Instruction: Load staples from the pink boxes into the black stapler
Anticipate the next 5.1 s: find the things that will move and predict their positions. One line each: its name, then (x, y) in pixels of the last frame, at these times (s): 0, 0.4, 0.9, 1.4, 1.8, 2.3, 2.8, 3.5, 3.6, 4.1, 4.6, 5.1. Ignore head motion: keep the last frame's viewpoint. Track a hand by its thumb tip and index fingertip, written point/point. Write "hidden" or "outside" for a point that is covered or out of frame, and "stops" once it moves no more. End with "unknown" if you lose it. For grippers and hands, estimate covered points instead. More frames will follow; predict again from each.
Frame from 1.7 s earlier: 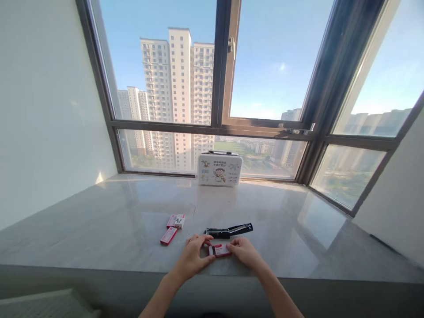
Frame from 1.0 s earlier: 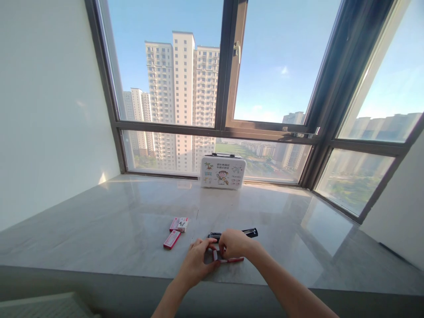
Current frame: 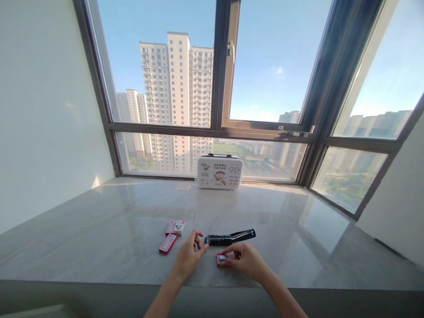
black stapler: (230, 238) (226, 236) (225, 236) (228, 237) (216, 236) (239, 243) (232, 248) (226, 248) stops
pink staple box: (168, 243) (168, 243) (168, 243) (168, 243) (168, 243) (168, 243) (168, 243) (168, 244) (172, 252) (217, 256) stops
pink staple box: (170, 228) (170, 228) (170, 228) (170, 228) (170, 228) (170, 228) (170, 228) (170, 228) (170, 228) (170, 228) (171, 230) (196, 253)
left hand: (208, 245)/(205, 237) (212, 244)/(211, 238) (212, 244)/(210, 238) (213, 245)/(210, 239) (212, 245)/(210, 241) (207, 256)/(225, 239) (218, 267)/(221, 249) (159, 254)/(169, 241) (167, 260)/(173, 250) (222, 275)/(224, 245) (167, 238)/(168, 229) (199, 261)/(196, 244)
right hand: (226, 261)/(226, 253) (219, 236)/(218, 235) (219, 237)/(220, 238) (246, 233)/(243, 235) (216, 240)/(219, 234) (235, 241)/(236, 243) (233, 247)/(227, 245) (227, 248)/(227, 242) stops

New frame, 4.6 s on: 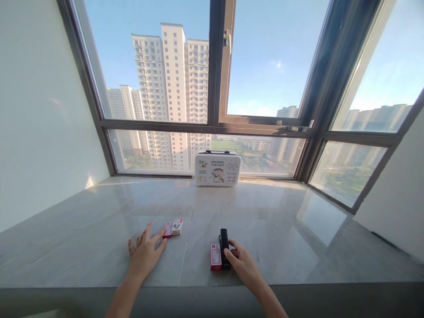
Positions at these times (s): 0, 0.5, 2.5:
black stapler: (225, 247) (225, 247) (255, 238)
pink staple box: (168, 230) (194, 253) (248, 243)
small white printed box: (177, 227) (177, 227) (241, 229)
left hand: (164, 238)/(164, 229) (196, 262)/(193, 244) (245, 229)/(245, 249)
right hand: (225, 248)/(225, 241) (225, 248)/(224, 242) (253, 259)/(251, 249)

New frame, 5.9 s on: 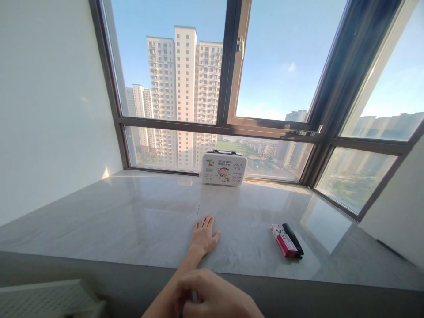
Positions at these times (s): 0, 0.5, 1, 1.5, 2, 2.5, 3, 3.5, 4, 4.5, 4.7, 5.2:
black stapler: (293, 239) (293, 239) (293, 239) (293, 239) (293, 239) (293, 239) (264, 235) (238, 232) (234, 235) (237, 237) stops
pink staple box: (288, 243) (288, 243) (288, 243) (288, 243) (288, 243) (288, 243) (288, 243) (231, 234) (205, 230) (195, 223) (191, 219) (175, 233)
small white printed box: (277, 230) (277, 230) (277, 230) (277, 230) (277, 230) (277, 230) (277, 230) (229, 220) (209, 216) (217, 208) stops
right hand: (194, 282)/(181, 288) (236, 248)/(233, 233) (236, 247)/(233, 232) unknown

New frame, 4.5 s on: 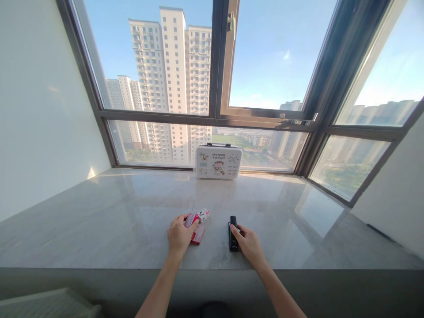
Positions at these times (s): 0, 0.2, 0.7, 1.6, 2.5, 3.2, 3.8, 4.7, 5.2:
pink staple box: (197, 235) (198, 235) (198, 235) (204, 233) (218, 243) (223, 243) (213, 245) (218, 243) (220, 244)
pink staple box: (189, 222) (185, 217) (168, 234) stops
left hand: (195, 220)/(190, 216) (191, 219)/(187, 214) (174, 232)/(168, 224) (209, 235)/(206, 228) (210, 251)/(212, 238) (211, 251)/(210, 239) (210, 251)/(210, 239) (214, 237)/(212, 245) (216, 237)/(215, 231)
right hand: (234, 227)/(233, 233) (234, 227)/(232, 233) (234, 227)/(232, 232) (238, 228)/(236, 225) (253, 221)/(248, 223) (231, 233)/(231, 234) (209, 228)/(208, 228) (225, 238)/(231, 252) (245, 224)/(242, 222)

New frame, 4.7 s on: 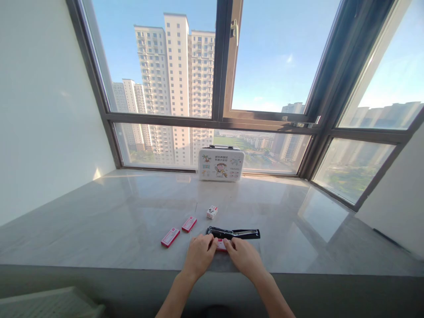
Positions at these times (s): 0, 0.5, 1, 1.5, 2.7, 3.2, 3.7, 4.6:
black stapler: (233, 233) (232, 232) (220, 230) (231, 232) (248, 241) (191, 232) (184, 230) (182, 232)
pink staple box: (221, 245) (224, 246) (224, 246) (197, 249) hidden hidden hidden hidden
small white printed box: (212, 212) (212, 212) (212, 212) (212, 212) (216, 211) (186, 219) (178, 217) (174, 222)
left hand: (217, 239)/(215, 247) (219, 239)/(218, 233) (225, 248)/(221, 244) (201, 252)/(196, 248) (216, 223)/(217, 213) (185, 233)/(188, 224) (177, 231)/(181, 222) (174, 231)/(177, 220)
right hand: (228, 240)/(234, 254) (248, 227)/(245, 225) (215, 230)/(220, 226) (227, 231)/(232, 228) (247, 236)/(244, 235) (192, 231)/(189, 232) (185, 232)/(183, 235) (190, 230)/(191, 227)

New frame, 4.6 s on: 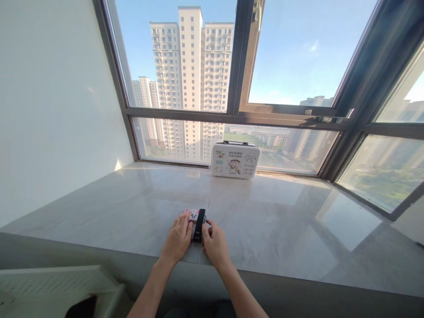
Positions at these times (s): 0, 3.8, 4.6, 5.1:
black stapler: (199, 225) (203, 225) (203, 225) (246, 228)
left hand: (190, 223)/(193, 213) (244, 235)/(241, 221) (246, 254)/(245, 236) (242, 250)/(241, 234)
right hand: (206, 224)/(206, 221) outside/(221, 317) (200, 221)/(208, 205) (246, 230)/(239, 217)

